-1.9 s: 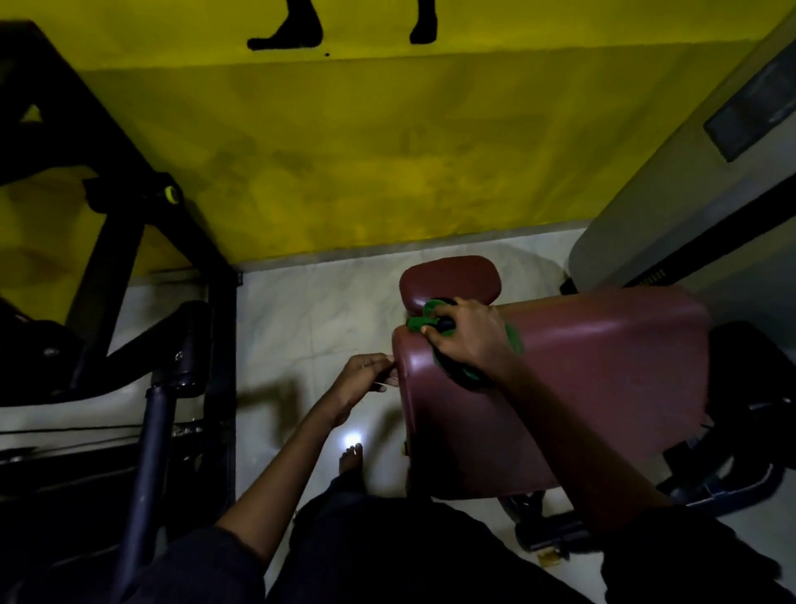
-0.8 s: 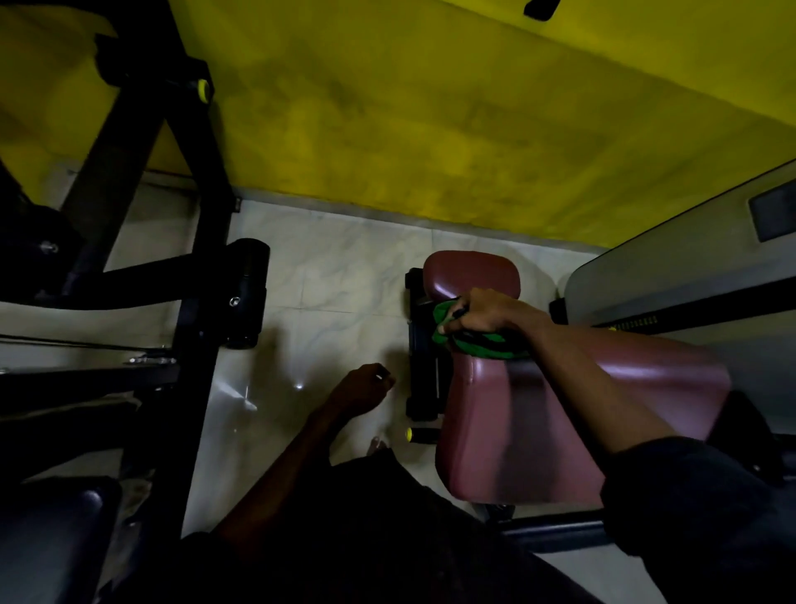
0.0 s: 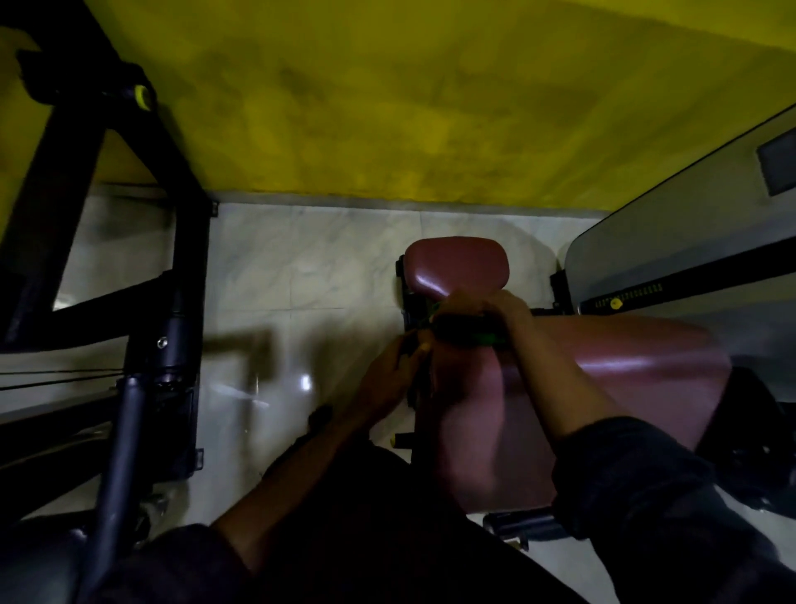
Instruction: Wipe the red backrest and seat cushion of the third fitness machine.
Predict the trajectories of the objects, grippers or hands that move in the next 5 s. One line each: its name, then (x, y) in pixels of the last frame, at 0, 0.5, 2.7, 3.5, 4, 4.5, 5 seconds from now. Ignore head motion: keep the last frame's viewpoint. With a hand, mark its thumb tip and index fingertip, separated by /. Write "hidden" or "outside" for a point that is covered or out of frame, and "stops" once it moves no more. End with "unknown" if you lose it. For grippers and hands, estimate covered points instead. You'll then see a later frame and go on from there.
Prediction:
green and black cleaning cloth: (475, 329) (505, 332) (587, 330) (619, 348) (627, 337) (650, 332) (665, 342)
left hand: (427, 346)/(426, 333) (445, 336)/(435, 326) (538, 330)/(507, 321) (553, 336)/(528, 317) (576, 338)/(546, 323) (587, 338)/(580, 322) (602, 347)/(594, 332)
right hand: (454, 313)/(461, 315) (482, 313)/(490, 324) (573, 308)/(585, 316) (584, 312)/(591, 323) (596, 303)/(601, 312) (633, 301)/(636, 316) (629, 312)/(639, 322)

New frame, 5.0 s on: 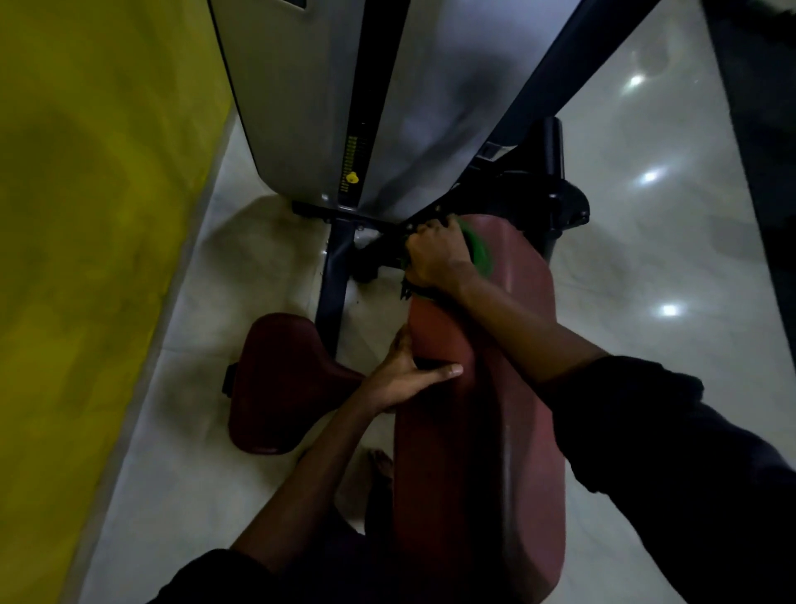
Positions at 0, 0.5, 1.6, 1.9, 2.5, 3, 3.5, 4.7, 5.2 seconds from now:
green and black cleaning cloth: (455, 258) (460, 237) (478, 229) (491, 245) (439, 278) (323, 374) (296, 352) (261, 386) (244, 414)
left hand: (463, 367)/(424, 323) (469, 344)/(422, 294) (474, 332)/(415, 295) (475, 332)/(430, 299) unknown
right hand: (411, 272)/(424, 267) (440, 216)/(455, 216) (463, 200)/(474, 199) (485, 237)/(496, 224) (410, 269)/(409, 262) (297, 355)/(306, 353) (281, 365)/(293, 354) (257, 405)/(243, 391) (235, 448)/(231, 441)

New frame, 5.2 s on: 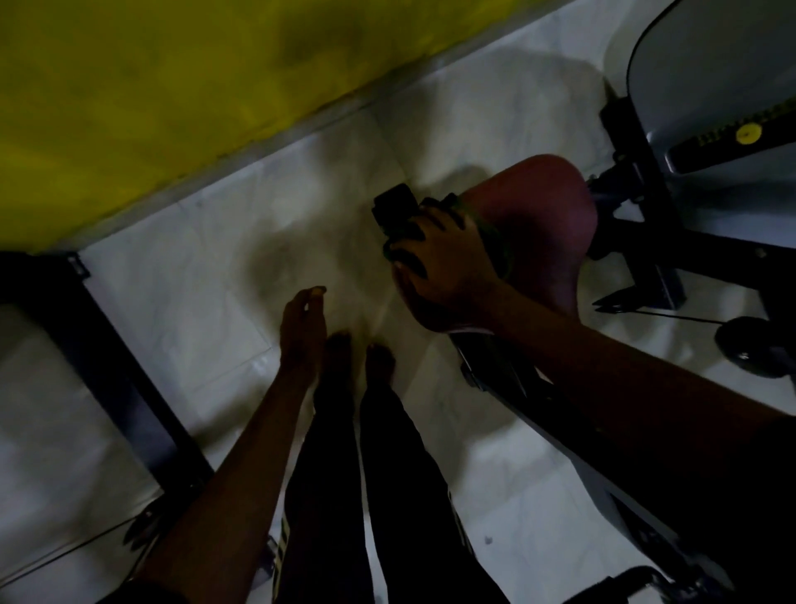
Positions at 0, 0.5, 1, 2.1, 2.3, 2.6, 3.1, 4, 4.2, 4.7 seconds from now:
green and black cleaning cloth: (445, 239) (455, 286) (492, 297) (517, 185) (503, 195) (554, 169) (551, 176) (607, 211) (596, 242) (546, 284)
left hand: (317, 291)/(326, 288) (311, 284)/(321, 281) (396, 258)/(395, 248) (437, 266)/(418, 228) (471, 271)/(426, 225) (476, 270)/(427, 219) (479, 272)/(422, 220) (471, 275)/(422, 211) (471, 273)/(422, 212) (425, 241)/(421, 218)
right hand: (401, 263)/(400, 250) (427, 337)/(422, 329) (482, 344)/(450, 335) (488, 191)/(492, 177) (473, 207)/(472, 187) (537, 173)/(546, 156) (534, 181)/(542, 162) (598, 202)/(611, 204) (574, 233)/(596, 234) (503, 272)/(515, 245)

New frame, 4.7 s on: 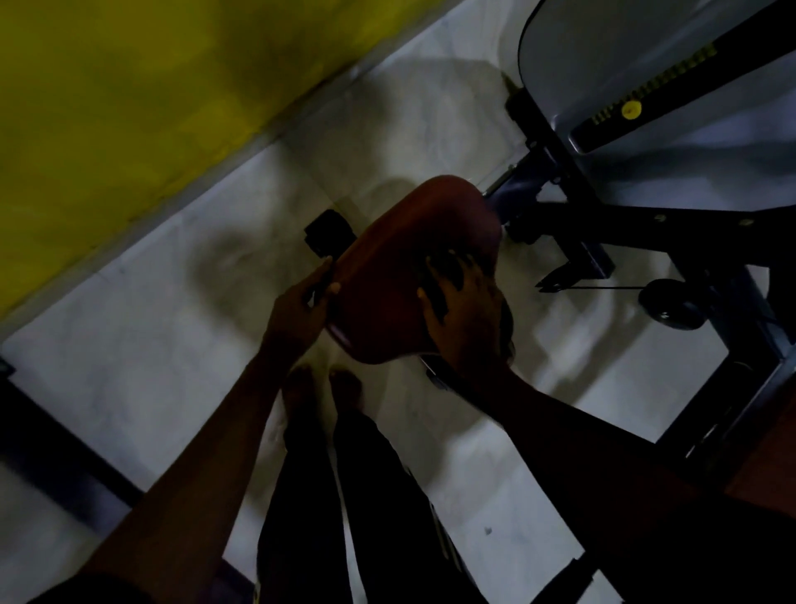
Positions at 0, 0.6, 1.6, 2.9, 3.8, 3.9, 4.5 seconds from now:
green and black cleaning cloth: (463, 299) (431, 336) (499, 264) hidden (389, 384) (437, 365) (484, 273)
left hand: (338, 283)/(332, 258) (344, 286)/(335, 260) (401, 314)/(350, 256) (399, 319)/(353, 258) (359, 307)/(346, 250) (359, 309)/(346, 258) (387, 332)/(351, 262)
right hand: (421, 295)/(428, 266) (414, 371)/(382, 364) (481, 270)/(512, 250) unknown

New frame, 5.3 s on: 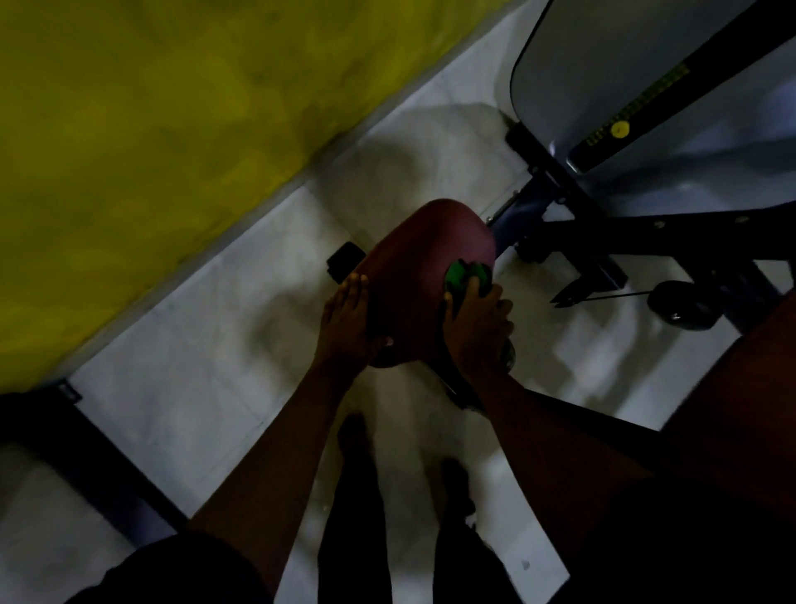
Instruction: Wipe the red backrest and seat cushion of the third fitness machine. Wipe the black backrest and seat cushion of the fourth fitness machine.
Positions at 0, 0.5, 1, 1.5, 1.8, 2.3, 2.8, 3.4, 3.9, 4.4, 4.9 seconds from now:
green and black cleaning cloth: (470, 289) (502, 276) (732, 202) hidden hidden hidden hidden hidden hidden hidden hidden
left hand: (397, 333)/(358, 276) (365, 285)/(341, 244) (434, 272)/(388, 178) unknown
right hand: (453, 297)/(478, 287) (465, 227)/(466, 225) (755, 76)/(721, 136) unknown

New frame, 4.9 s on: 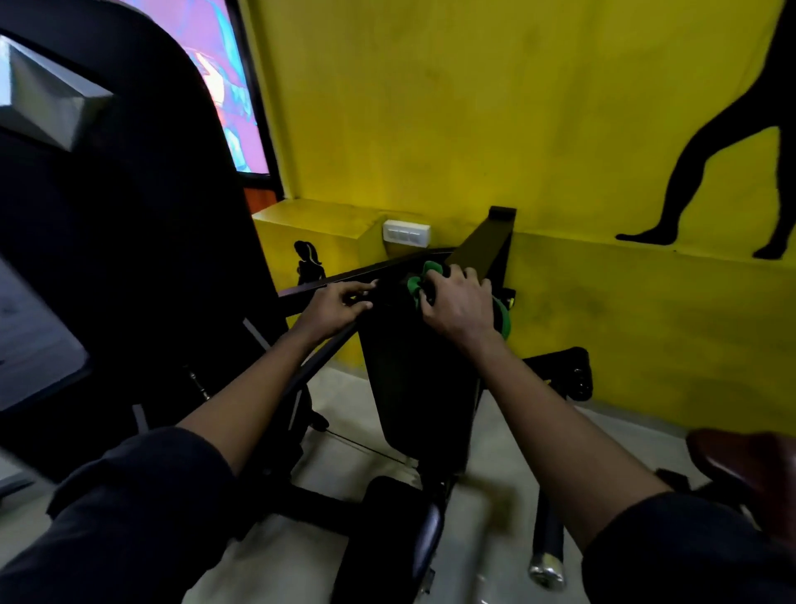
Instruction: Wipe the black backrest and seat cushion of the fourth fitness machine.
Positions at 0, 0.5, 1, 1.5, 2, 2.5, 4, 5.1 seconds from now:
green and black cleaning cloth: (450, 299) (445, 304) (442, 306) (425, 301) (415, 296) (402, 308) (409, 313) (485, 355)
left hand: (370, 305)/(373, 287) (371, 305)/(373, 287) (366, 304)/(371, 285) (355, 283)/(369, 282) (357, 297)/(369, 283) (351, 269)/(365, 281) (376, 289)/(392, 278) (384, 311)/(398, 286)
right hand: (423, 294)/(433, 281) (417, 294)/(433, 288) (419, 294)/(436, 292) (409, 285)/(423, 287) (407, 298)/(421, 291) (381, 314)/(392, 297) (406, 318)/(422, 297) (471, 346)/(504, 360)

